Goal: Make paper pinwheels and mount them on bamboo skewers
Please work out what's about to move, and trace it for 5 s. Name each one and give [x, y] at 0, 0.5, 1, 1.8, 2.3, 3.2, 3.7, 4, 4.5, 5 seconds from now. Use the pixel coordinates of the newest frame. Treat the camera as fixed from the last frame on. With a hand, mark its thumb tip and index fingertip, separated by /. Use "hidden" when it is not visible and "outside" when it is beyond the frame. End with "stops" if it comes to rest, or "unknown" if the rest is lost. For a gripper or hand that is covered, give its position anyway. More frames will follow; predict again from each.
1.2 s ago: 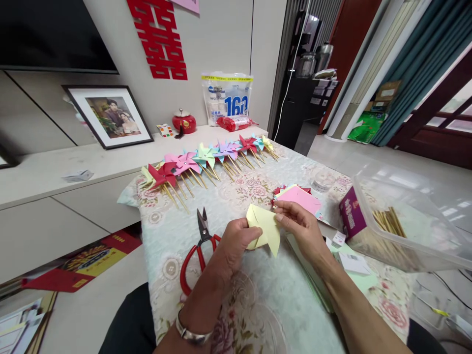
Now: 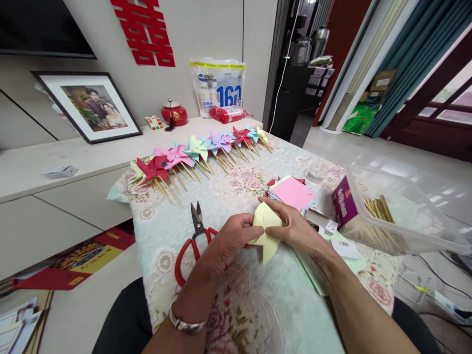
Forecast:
pale yellow paper pinwheel: [265, 229] [265, 216] [259, 218] [248, 213] [248, 216] [252, 222] [253, 221] [253, 222] [252, 222] [261, 231]
left hand: [266, 230]/[266, 229] [269, 221]/[267, 212] [264, 221]/[266, 217] [249, 216]/[252, 210] [252, 220]/[254, 217] [259, 224]/[261, 223] [259, 224]/[261, 222] [259, 223]/[260, 224] [258, 225]/[261, 224] [260, 234]/[263, 232]
right hand: [269, 232]/[257, 200] [268, 218]/[267, 190] [261, 219]/[259, 203] [264, 219]/[257, 216] [261, 225]/[260, 229] [265, 224]/[267, 230] [267, 225]/[269, 230] [267, 224]/[269, 230] [266, 225]/[268, 231] [271, 219]/[268, 184]

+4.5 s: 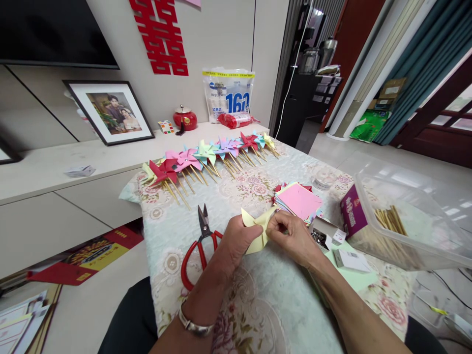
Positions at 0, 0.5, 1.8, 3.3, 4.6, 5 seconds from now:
pale yellow paper pinwheel: [259, 227] [267, 236] [271, 229] [257, 221] stops
left hand: [265, 230]/[268, 229] [267, 239]/[269, 238] [272, 227]/[268, 227] [259, 222]/[259, 221] [256, 224]/[257, 218] [255, 224]/[254, 220]
right hand: [273, 231]/[275, 237] [278, 225]/[276, 190] [278, 233]/[269, 198] [276, 220]/[272, 211] [273, 232]/[262, 224] [273, 230]/[261, 223]

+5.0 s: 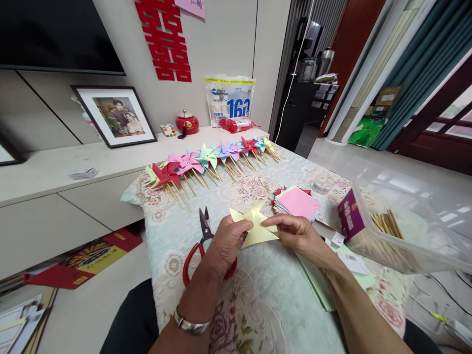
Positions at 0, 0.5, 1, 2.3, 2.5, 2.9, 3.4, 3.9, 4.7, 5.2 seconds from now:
pale yellow paper pinwheel: [255, 224] [255, 225] [258, 230] [261, 234] [261, 234] [260, 233] [262, 225] [265, 225] [270, 219] [266, 219]
left hand: [256, 227]/[255, 223] [259, 229]/[259, 228] [265, 233]/[267, 230] [265, 237]/[261, 234] [266, 237]/[261, 235] [264, 237]/[264, 235] [264, 228]/[264, 231] [269, 228]/[267, 230] [273, 223]/[272, 226] [270, 221]/[269, 220]
right hand: [273, 232]/[261, 226] [268, 233]/[267, 236] [271, 233]/[272, 238] [275, 235]/[276, 240] [276, 236]/[277, 240] [273, 235]/[275, 240] [297, 207]/[292, 209] [332, 224]/[331, 234] [329, 238]/[317, 239] [325, 237]/[316, 241]

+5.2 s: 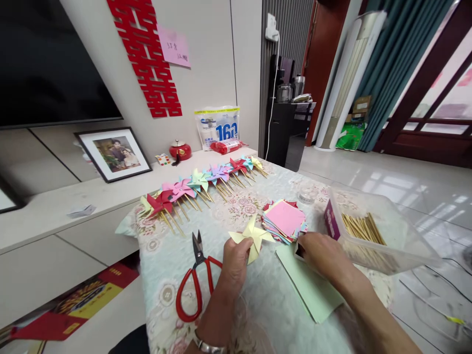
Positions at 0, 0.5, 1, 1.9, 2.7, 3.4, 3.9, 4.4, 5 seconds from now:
pale yellow paper pinwheel: [251, 237] [255, 237] [254, 237] [249, 236] [251, 237] [240, 232] [242, 234] [243, 235] [247, 235]
small metal thumbtack: hidden hidden hidden hidden [273, 239] [267, 253] [264, 261] hidden hidden
left hand: [254, 238]/[255, 237] [258, 239]/[258, 239] [258, 240]/[256, 241] [252, 239]/[251, 242] [255, 240]/[255, 238] [243, 236]/[243, 236] [245, 237]/[243, 237] [247, 238]/[244, 239] [251, 239]/[251, 238]
right hand: [310, 247]/[304, 252] [303, 240]/[307, 248] [265, 246]/[271, 250] [270, 233]/[267, 239] [271, 239]/[268, 235] [269, 260]/[258, 266] [273, 254]/[268, 261] [268, 261]/[265, 269] [260, 247]/[265, 252]

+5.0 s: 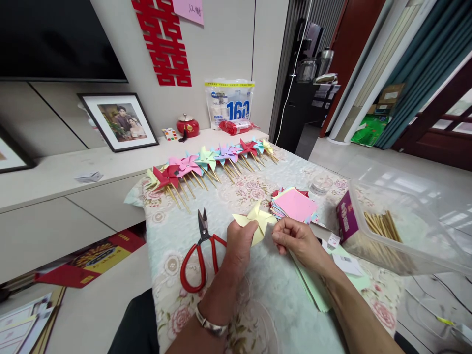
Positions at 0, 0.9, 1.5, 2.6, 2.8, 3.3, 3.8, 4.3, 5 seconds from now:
pale yellow paper pinwheel: [256, 219] [266, 226] [267, 226] [269, 227] [269, 228] [270, 228] stops
left hand: [260, 223]/[259, 222] [274, 229]/[266, 231] [273, 228]/[265, 230] [274, 229]/[267, 231] [277, 230]/[273, 231] [276, 230]/[275, 227] [279, 231]/[275, 230] stops
right hand: [271, 233]/[274, 238] [273, 228]/[273, 235] [275, 226]/[275, 234] [274, 227]/[279, 202] [274, 227]/[278, 203] [274, 226]/[276, 207] [274, 227]/[275, 213] [276, 229]/[276, 216] [277, 229]/[276, 219]

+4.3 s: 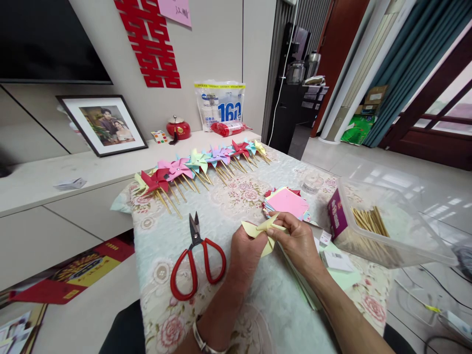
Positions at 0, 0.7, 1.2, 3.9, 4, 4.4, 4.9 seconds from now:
pale yellow paper pinwheel: [264, 230] [265, 231] [266, 232] [259, 226] [253, 222] [258, 223] [236, 211]
left hand: [270, 232]/[267, 232] [271, 233]/[267, 233] [272, 235]/[269, 234] [261, 225]/[261, 221] [257, 222]/[258, 218] [258, 221]/[264, 216] [241, 212]/[236, 210]

